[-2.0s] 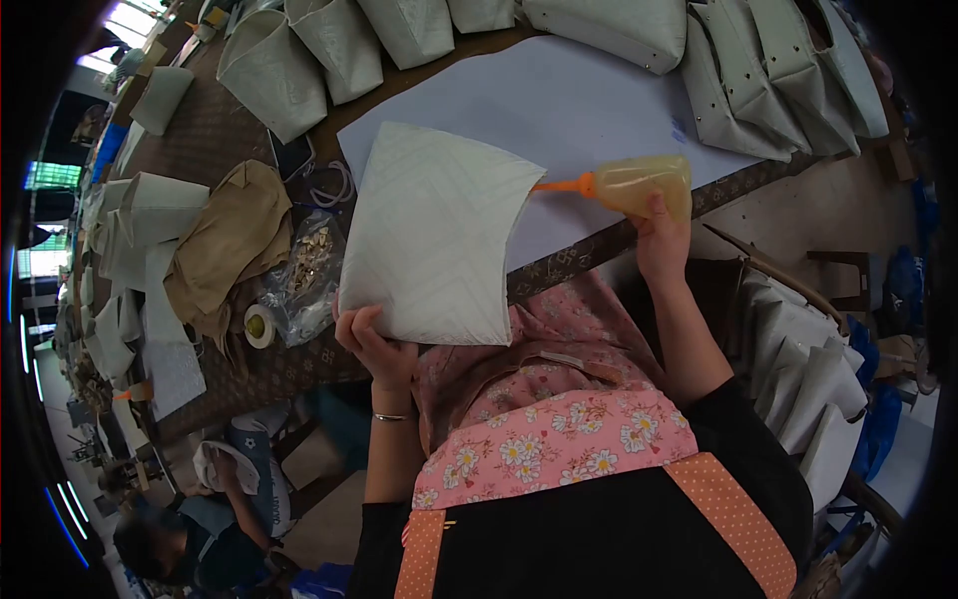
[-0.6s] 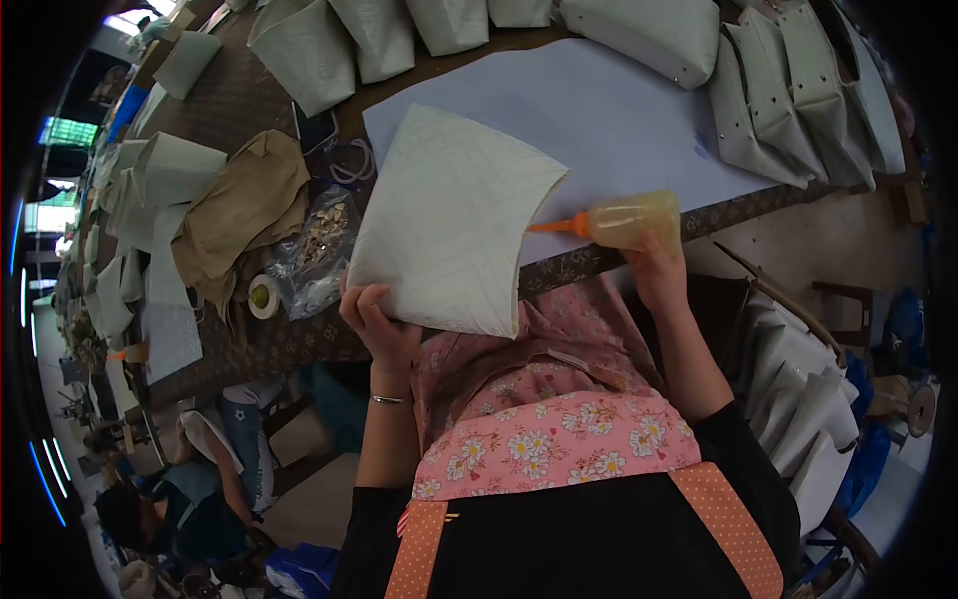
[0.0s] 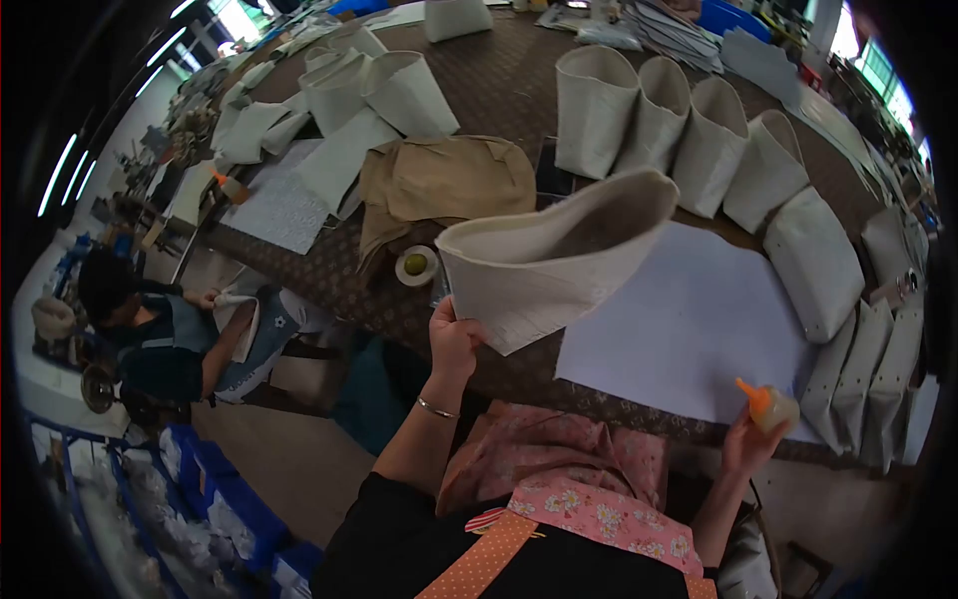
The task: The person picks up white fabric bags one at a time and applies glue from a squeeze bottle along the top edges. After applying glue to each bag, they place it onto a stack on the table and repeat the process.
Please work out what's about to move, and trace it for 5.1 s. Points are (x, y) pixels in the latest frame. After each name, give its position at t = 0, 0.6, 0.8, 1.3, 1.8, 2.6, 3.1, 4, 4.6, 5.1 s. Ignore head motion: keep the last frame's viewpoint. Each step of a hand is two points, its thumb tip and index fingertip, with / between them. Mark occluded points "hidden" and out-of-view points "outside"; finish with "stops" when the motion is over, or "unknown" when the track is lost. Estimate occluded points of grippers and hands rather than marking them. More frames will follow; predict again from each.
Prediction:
glue squeeze bottle with orange nozzle: (771, 409) (755, 406) (753, 404) (755, 403) (756, 403) (760, 426) (778, 432) (724, 398) (722, 390) (708, 407)
white fabric bag: (551, 267) (528, 101) stops
white fabric bag: (343, 159) (343, 159) (343, 159) (343, 159) (331, 163) (608, 306) (581, 300) (611, 333) (608, 337) (609, 340)
left hand: (484, 324)/(472, 309) (506, 146)/(494, 135) (499, 150)/(496, 138) (343, 221)/(345, 207) (308, 192)/(307, 195) (533, 322)/(515, 317) (522, 333)/(504, 294) (596, 325)/(632, 278) (591, 333)/(627, 285) (593, 339)/(631, 294)
right hand: (787, 422)/(778, 393) (777, 407)/(761, 389) (774, 400)/(755, 382) (771, 415)/(759, 389) (774, 418)/(763, 392) (777, 443)/(767, 412) (797, 459)/(788, 414) (720, 411)/(747, 384) (728, 397)/(741, 377) (713, 416)/(730, 392)

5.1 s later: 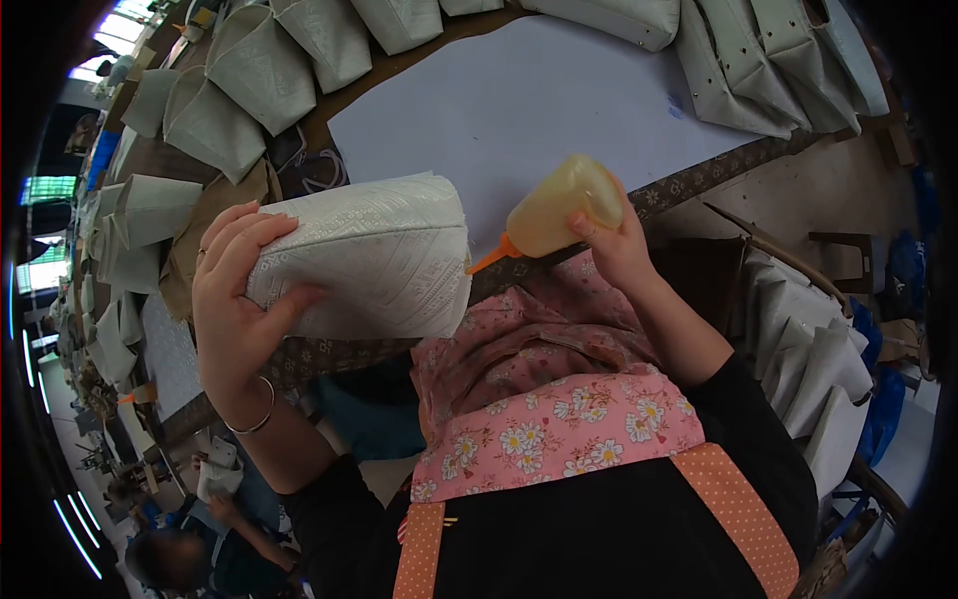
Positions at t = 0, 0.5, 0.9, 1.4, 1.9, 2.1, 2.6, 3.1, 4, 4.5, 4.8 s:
glue squeeze bottle with orange nozzle: (560, 208) (570, 240) (657, 179) (635, 182) (636, 173) (641, 167) (636, 165) (609, 149) (566, 168) (564, 214) (573, 229)
white fabric bag: (364, 258) (354, 266) (409, 239) (403, 229) (388, 232) (383, 235) (387, 232) (393, 232) stops
left hand: (310, 295)/(287, 227) (290, 306)/(257, 252) (370, 329)/(360, 331) (394, 318)/(342, 288) (363, 336)/(323, 290) (361, 337)/(322, 292) (358, 329)/(325, 289) (375, 316)/(328, 283) (389, 310)/(329, 283) stops
right hand: (570, 215)/(577, 170) (605, 232)/(567, 220) (708, 186)/(654, 159) (668, 199)/(649, 159) (676, 187)/(640, 152) (680, 180)/(642, 147) (676, 180)/(640, 139) (627, 163)/(638, 125) (588, 152)/(573, 146) (587, 194)/(566, 190) (602, 214)/(572, 205)

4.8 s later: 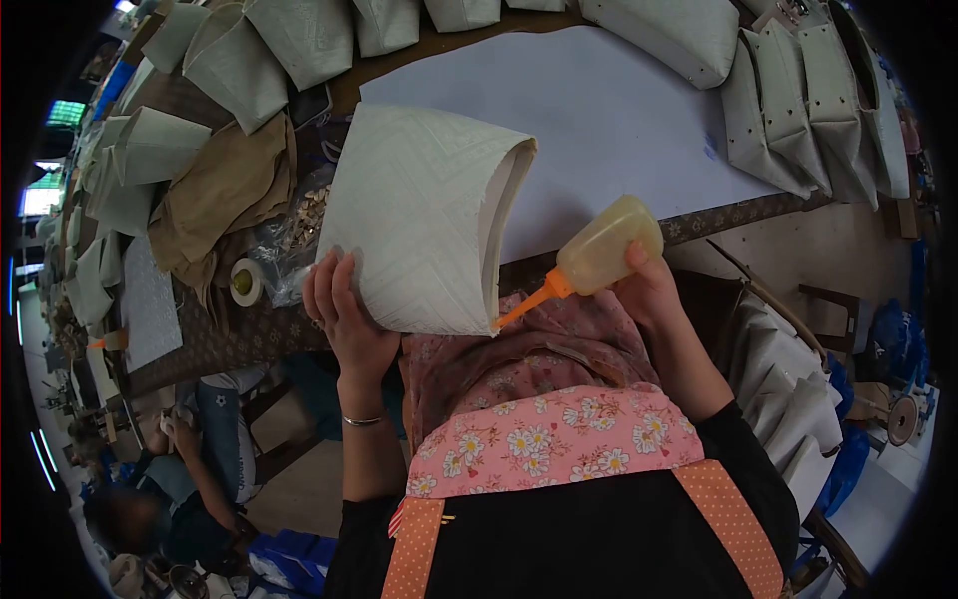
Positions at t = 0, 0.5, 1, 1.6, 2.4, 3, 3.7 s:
glue squeeze bottle with orange nozzle: (605, 249) (616, 242) (643, 243) (628, 214) (615, 243) (673, 231) (669, 194)
white fabric bag: (422, 219) (432, 221) (448, 198) (391, 225) (390, 225) (423, 199) (430, 225)
left hand: (402, 299)/(351, 260) (361, 161)/(340, 123) (338, 204)/(311, 76) (271, 296)/(249, 221) (271, 292)/(250, 218) (341, 297)/(272, 260) (398, 306)/(347, 301)
right hand: (637, 241)/(606, 225) (645, 247)/(623, 221) (671, 258)/(655, 217) (627, 232)/(652, 187) (630, 252)/(640, 215) (701, 260)/(674, 213) (694, 207)/(693, 177)

